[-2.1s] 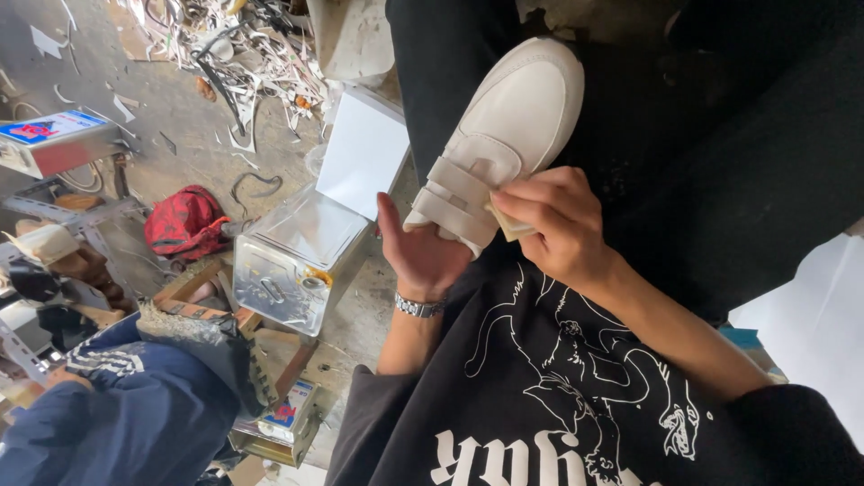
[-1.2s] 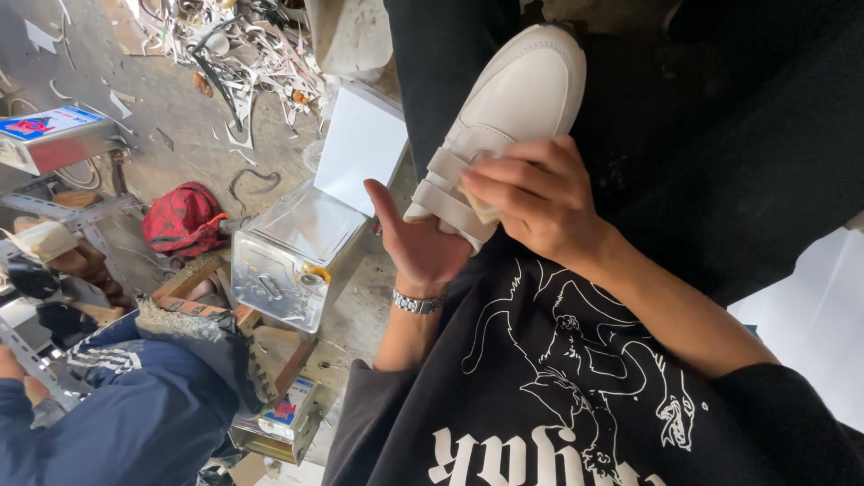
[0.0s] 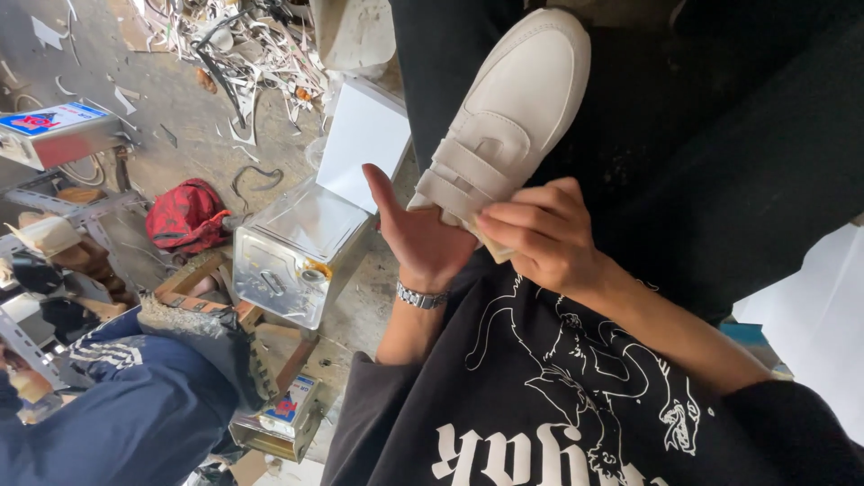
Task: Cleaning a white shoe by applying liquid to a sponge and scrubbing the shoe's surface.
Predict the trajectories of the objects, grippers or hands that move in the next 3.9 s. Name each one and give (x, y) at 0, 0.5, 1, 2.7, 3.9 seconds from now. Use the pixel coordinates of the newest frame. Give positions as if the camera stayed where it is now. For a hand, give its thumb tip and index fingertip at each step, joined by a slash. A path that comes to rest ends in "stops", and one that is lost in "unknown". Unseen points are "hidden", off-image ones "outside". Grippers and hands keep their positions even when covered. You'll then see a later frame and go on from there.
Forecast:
white velcro-strap shoe: (506, 124) (515, 122) (541, 164) (494, 174) (473, 162)
folded beige sponge pad: (493, 243) (470, 231) (684, 154) (530, 202) (534, 220)
left hand: (363, 171)/(482, 139) (370, 178)/(479, 148) (555, 225)/(571, 216) (530, 224)/(529, 209) (510, 216)/(505, 211)
right hand: (502, 218)/(471, 222) (487, 215)/(458, 218) (655, 148)/(680, 126) (558, 173)/(508, 182) (515, 202)/(511, 191)

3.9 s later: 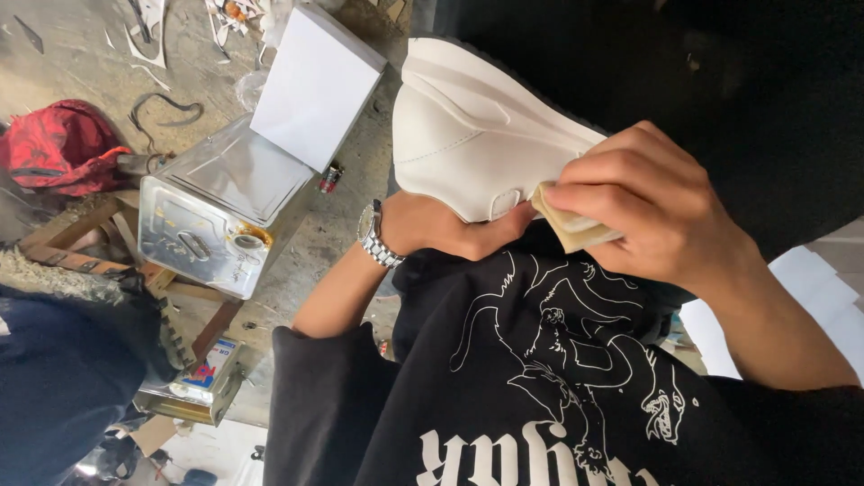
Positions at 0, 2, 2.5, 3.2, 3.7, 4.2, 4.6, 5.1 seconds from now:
white velcro-strap shoe: (499, 142) (480, 114) (469, 127) (490, 113) (549, 171) (508, 161) (562, 173) (743, 235)
folded beige sponge pad: (572, 223) (565, 149) (505, 218) (536, 181) (650, 274) (590, 181) (686, 43) outside
left hand: (538, 212)/(529, 204) (507, 189)/(524, 190) (542, 215)/(520, 211) (555, 244)/(533, 206) (599, 297)/(614, 201) (592, 274)/(576, 181) (595, 286)/(596, 207) (715, 329)/(727, 270)
right hand: (547, 198)/(553, 188) (536, 155)/(528, 134) (514, 180)/(487, 193) (551, 179)/(514, 178) (619, 252)/(646, 231) (555, 184)/(554, 168) (668, 66)/(666, 26) outside

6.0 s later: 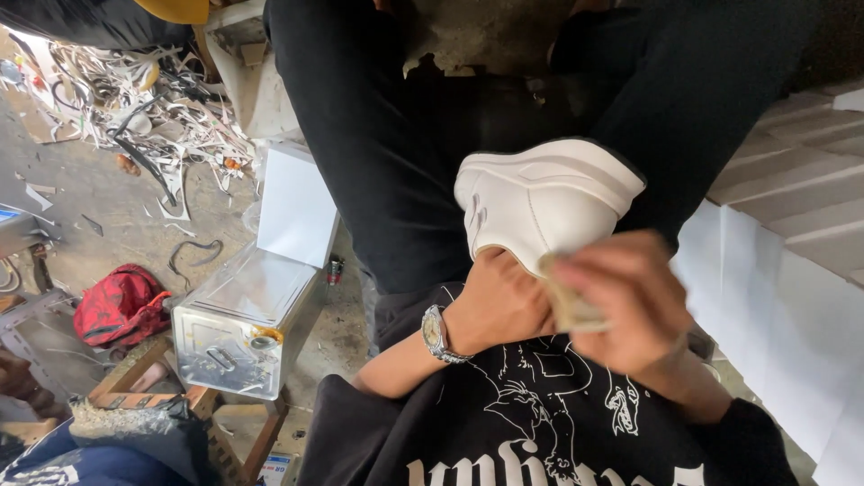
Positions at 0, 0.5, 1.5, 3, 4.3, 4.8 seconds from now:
white velcro-strap shoe: (543, 200) (549, 186) (497, 215) (391, 233) (379, 224) (382, 217)
folded beige sponge pad: (572, 297) (608, 264) (623, 205) (514, 256) (476, 232) (546, 161)
left hand: (573, 283)/(545, 289) (573, 266)/(538, 281) (504, 312)/(459, 309) (473, 267)/(474, 266) (456, 250)/(455, 224) (471, 261)/(461, 285)
right hand: (580, 252)/(591, 242) (589, 242)/(603, 230) (608, 200)/(619, 189) (497, 253)/(512, 239) (459, 217)/(468, 212) (527, 169)/(534, 150)

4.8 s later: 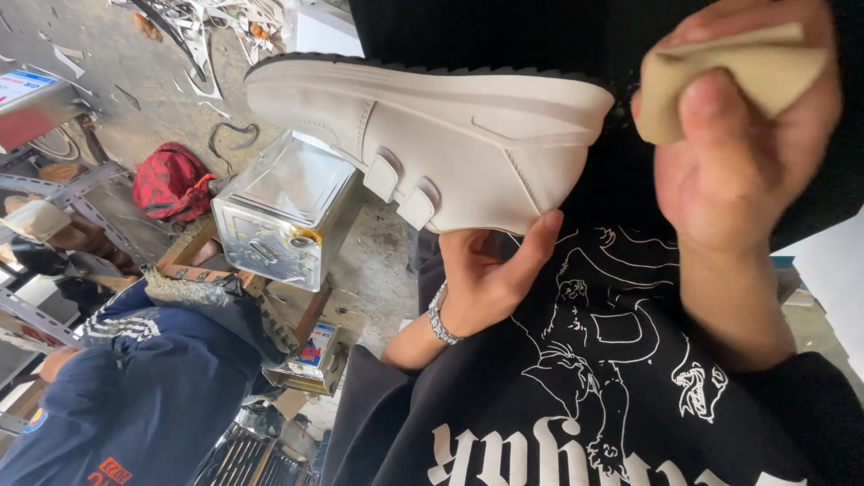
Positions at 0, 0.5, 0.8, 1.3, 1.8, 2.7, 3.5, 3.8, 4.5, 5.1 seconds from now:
white velcro-strap shoe: (439, 138) (476, 127) (462, 124) (456, 120) (455, 115) (475, 116) (482, 116) (482, 117) (486, 136) (486, 130)
folded beige sponge pad: (729, 76) (639, 239) (650, 155) (619, 198) (616, 199) (729, 209) (644, 230) (683, 210) (667, 215) (681, 153)
left hand: (555, 214)/(534, 243) (586, 223)/(584, 232) (585, 203)/(585, 203) (578, 200)/(580, 205) (576, 206)/(577, 199) (578, 221)/(541, 257) (587, 225)/(584, 218) (584, 223)/(577, 220) (599, 211)/(607, 195) (590, 179)/(603, 157)
right hand: (692, 90)/(707, 51) (590, 215)/(615, 196) (620, 142)/(652, 123) (587, 156)/(613, 149) (578, 172)/(599, 154) (681, 207)/(695, 177) (614, 212)/(627, 190) (618, 205)/(630, 183) (625, 190)/(654, 177) (646, 137)/(675, 154)

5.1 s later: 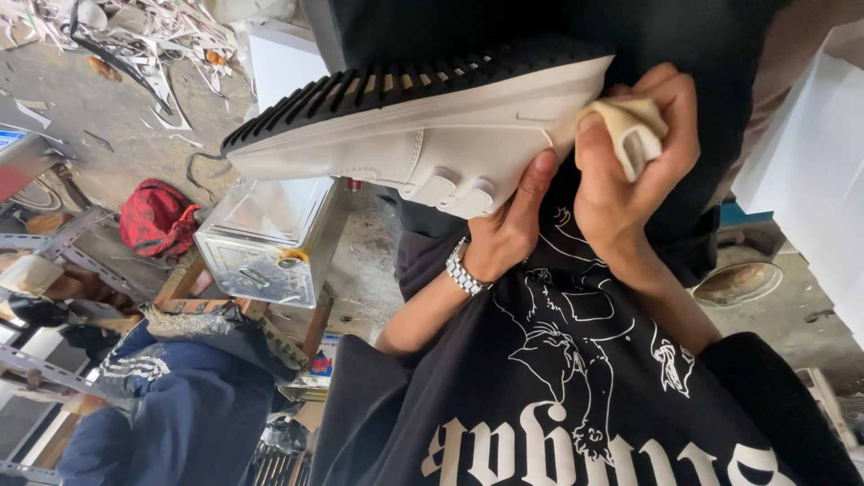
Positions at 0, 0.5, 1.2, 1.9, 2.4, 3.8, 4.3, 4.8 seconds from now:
white velcro-strap shoe: (439, 132) (439, 130) (430, 114) (417, 111) (430, 124) (449, 111) (601, 54) (615, 63)
folded beige sponge pad: (626, 132) (628, 153) (595, 174) (586, 169) (738, 206) (727, 196) (703, 222) (677, 217)
left hand: (549, 167)/(558, 143) (543, 172)/(544, 146) (549, 195)/(554, 178) (542, 207)/(533, 200) (524, 252)/(507, 264) (569, 210)/(579, 208) (626, 184)/(583, 176) (635, 169)/(604, 189)
right hand: (590, 122)/(621, 134) (587, 142)/(609, 140) (555, 152)/(573, 138) (542, 153)/(561, 144) (687, 206)/(714, 168) (689, 200)/(706, 175) (666, 202)/(698, 186) (659, 167)/(674, 177)

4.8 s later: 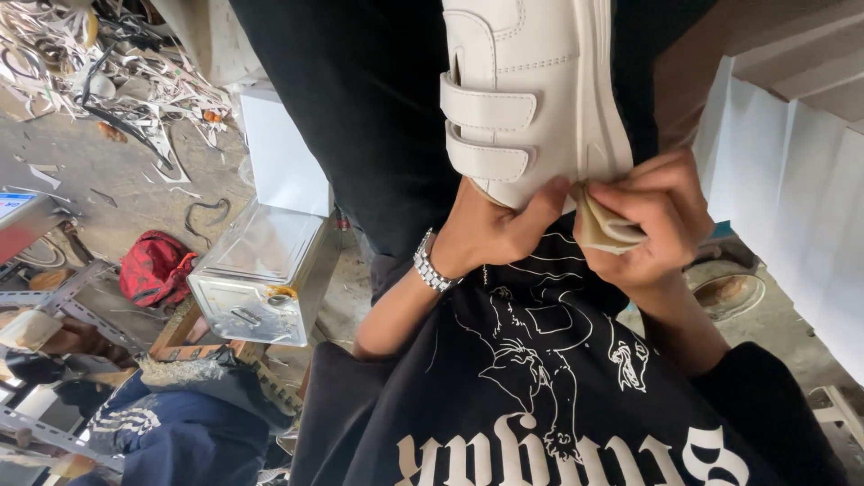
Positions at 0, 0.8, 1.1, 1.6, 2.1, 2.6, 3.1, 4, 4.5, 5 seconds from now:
white velcro-strap shoe: (529, 92) (530, 100) (544, 95) (546, 86) (545, 60) (529, 57) (527, 65) (543, 76) (540, 77) (548, 85)
folded beige sponge pad: (605, 220) (593, 212) (629, 204) (702, 165) (664, 169) (649, 167) (647, 157) (678, 146) (672, 151) (680, 157)
left hand: (559, 179)/(538, 199) (524, 177)/(534, 108) (596, 190)/(580, 127) (582, 173)/(531, 180) (600, 147)/(562, 166) (593, 141)/(569, 156) (602, 138)/(580, 148) (610, 156)/(600, 159) (602, 161)/(595, 160) (603, 167)/(598, 164)
right hand: (584, 177)/(597, 185) (566, 187)/(584, 175) (602, 170)/(624, 162) (671, 170)/(684, 145) (621, 141)/(652, 133) (608, 140)/(636, 141) (603, 142)/(637, 144) (623, 126)/(661, 130) (611, 130)/(650, 134) (603, 135)/(659, 141)

